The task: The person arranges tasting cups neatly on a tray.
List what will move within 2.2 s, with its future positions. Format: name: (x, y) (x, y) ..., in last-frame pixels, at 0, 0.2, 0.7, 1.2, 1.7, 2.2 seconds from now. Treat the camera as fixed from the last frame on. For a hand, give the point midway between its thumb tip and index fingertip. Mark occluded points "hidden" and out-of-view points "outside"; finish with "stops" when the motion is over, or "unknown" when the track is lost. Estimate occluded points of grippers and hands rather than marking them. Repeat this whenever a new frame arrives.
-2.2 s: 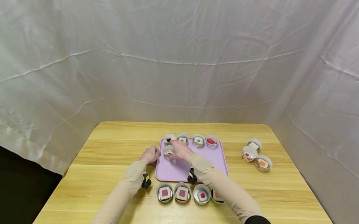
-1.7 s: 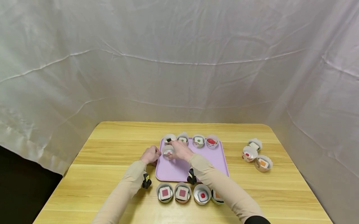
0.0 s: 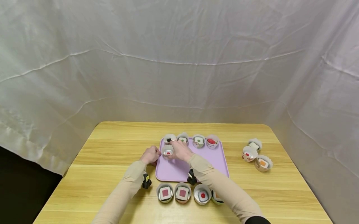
right hand: (169, 153) (170, 153) (169, 152) (169, 151) (179, 148) (191, 144)

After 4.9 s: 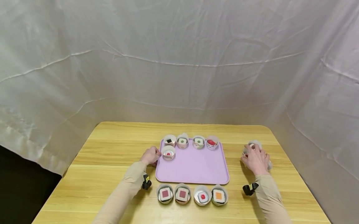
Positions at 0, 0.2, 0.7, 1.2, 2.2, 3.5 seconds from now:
floral paper cup with red-centered sushi: (249, 154) (249, 154) (249, 155) (248, 155) (246, 155) (240, 153)

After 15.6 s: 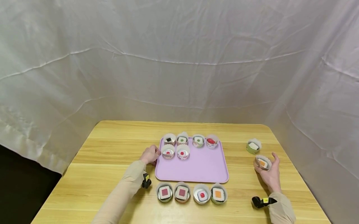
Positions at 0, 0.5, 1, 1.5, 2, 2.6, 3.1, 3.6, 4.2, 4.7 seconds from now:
paper cup with orange-centered sushi: (263, 164) (262, 163) (260, 162) (255, 161) (246, 157) (236, 153) (227, 151) (217, 150) (207, 151) (204, 155)
right hand: (266, 160) (266, 160) (263, 158) (257, 157) (249, 152) (237, 148) (228, 146) (217, 145) (207, 145) (203, 147)

